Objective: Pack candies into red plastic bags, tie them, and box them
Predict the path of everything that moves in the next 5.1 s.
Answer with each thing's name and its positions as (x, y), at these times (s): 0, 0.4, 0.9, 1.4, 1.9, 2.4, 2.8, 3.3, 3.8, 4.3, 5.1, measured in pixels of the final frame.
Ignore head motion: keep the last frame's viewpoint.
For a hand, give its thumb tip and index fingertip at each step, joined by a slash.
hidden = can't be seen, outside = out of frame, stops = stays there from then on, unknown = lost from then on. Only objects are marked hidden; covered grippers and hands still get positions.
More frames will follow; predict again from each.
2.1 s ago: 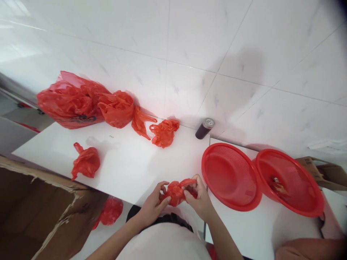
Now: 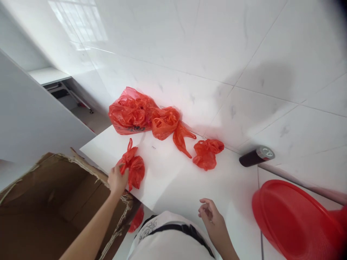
red plastic bag: (210, 149) (210, 149) (210, 149) (210, 149) (210, 149) (218, 156) (229, 173) (227, 188) (217, 200) (229, 216) (211, 202)
red plastic bag: (203, 157) (203, 157) (203, 157) (203, 157) (203, 157) (212, 167) (209, 165) stops
left hand: (128, 169)/(125, 165) (146, 179)/(145, 173) (133, 169)/(135, 163) (158, 186)/(160, 183) (202, 163)/(197, 152) (217, 172)/(213, 166) (199, 177)/(195, 174) (206, 199)/(202, 197) (200, 181)/(203, 183) (214, 205)/(215, 192) (195, 191)/(194, 177)
right hand: (201, 210)/(200, 204) (196, 209)/(194, 207) (201, 214)/(199, 212) (201, 215)/(199, 213) (236, 235)/(231, 234) (257, 230)/(252, 229) (238, 197)/(236, 188) (235, 195)/(230, 191) (253, 215)/(252, 216) (236, 226)/(232, 225) (254, 230)/(239, 219)

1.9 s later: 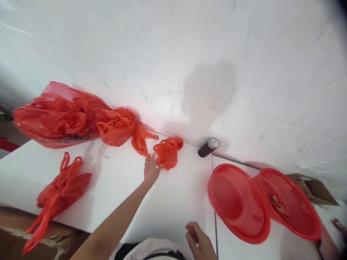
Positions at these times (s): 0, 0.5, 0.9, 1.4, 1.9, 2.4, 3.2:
red plastic bag: (171, 149) (178, 153) (188, 167) (185, 183) (173, 200) (182, 215) (167, 206)
red plastic bag: (165, 156) (172, 166) (168, 165) stops
left hand: (160, 165)/(155, 154) (174, 171)/(171, 166) (157, 181)/(154, 178) (162, 203)/(161, 201) (154, 187)/(157, 188) (164, 211)/(165, 197) (147, 200)/(146, 185)
right hand: (187, 230)/(186, 230) (206, 217)/(203, 216) (192, 191)/(191, 182) (187, 191)/(184, 187) (195, 209)/(196, 210) (180, 228)/(176, 229) (194, 227)/(182, 220)

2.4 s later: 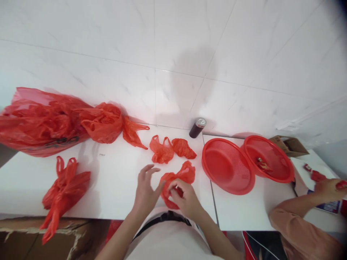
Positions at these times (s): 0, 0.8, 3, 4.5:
red plastic bag: (177, 184) (163, 182) (172, 190) (174, 177)
red plastic basket: (268, 158) (268, 158) (260, 198) (236, 185)
handful of red wrapped candies: (264, 166) (264, 166) (264, 166) (232, 173)
left hand: (159, 183)/(158, 172) (144, 180)/(141, 168) (154, 185)/(152, 184) (163, 174)/(164, 176)
right hand: (174, 190)/(170, 192) (184, 187)/(174, 185) (226, 181)/(231, 176) (228, 169)/(224, 167)

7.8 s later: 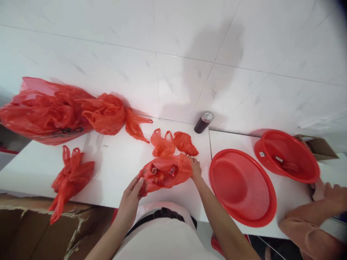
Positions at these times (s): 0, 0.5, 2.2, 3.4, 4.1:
red plastic bag: (165, 173) (160, 175) (142, 222) (135, 199) (161, 195)
small wrapped candy: (186, 162) (174, 167) hidden hidden hidden
left hand: (144, 178)/(147, 176) (144, 177)/(146, 179) (158, 206)/(160, 212) (130, 191)/(140, 182) (129, 202)/(138, 203)
right hand: (188, 163)/(187, 158) (177, 173)/(177, 166) (157, 215)/(142, 208) (181, 176)/(178, 187) (194, 168)/(195, 175)

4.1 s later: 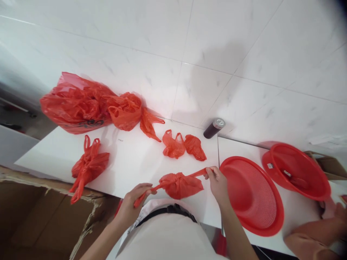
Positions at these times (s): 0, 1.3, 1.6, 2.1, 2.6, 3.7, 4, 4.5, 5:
red plastic bag: (181, 186) (160, 186) (101, 168) (67, 167) (68, 165) stops
red plastic bag: (195, 147) (195, 147) (195, 147) (195, 147) (195, 147) (182, 179) (182, 178) (177, 167) (181, 171)
left hand: (149, 190)/(156, 192) (151, 184)/(151, 181) (97, 164)/(96, 162) (57, 169)/(61, 164) (159, 180)/(162, 175) (177, 168)/(172, 153) (167, 163)/(169, 164) (144, 156)/(147, 154) (157, 166)/(160, 156)
right hand: (209, 167)/(208, 175) (190, 175)/(187, 178) (185, 179)/(184, 185) (181, 177)/(182, 183) (179, 176)/(176, 177) (189, 174)/(191, 172) (193, 176)/(189, 177) (202, 170)/(197, 168) (197, 176)/(196, 177)

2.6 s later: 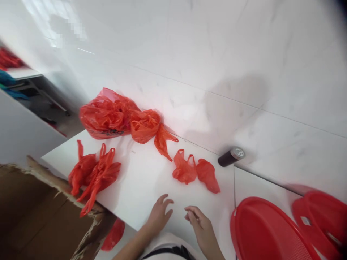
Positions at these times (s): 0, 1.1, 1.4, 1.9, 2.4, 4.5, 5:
red plastic bag: (208, 175) (194, 215) (193, 214) (187, 197) (192, 204) hidden hidden
red plastic basket: (323, 224) (323, 224) (323, 224) (323, 224) (323, 224) (323, 224) outside
left hand: (165, 207)/(169, 201) (189, 200)/(185, 179) (180, 192)/(181, 193) (158, 180)/(160, 177) (166, 191)/(171, 179) unknown
right hand: (190, 211)/(186, 211) (204, 213)/(206, 211) (208, 217)/(203, 218) (219, 211)/(213, 205) (214, 219)/(213, 221) outside unknown

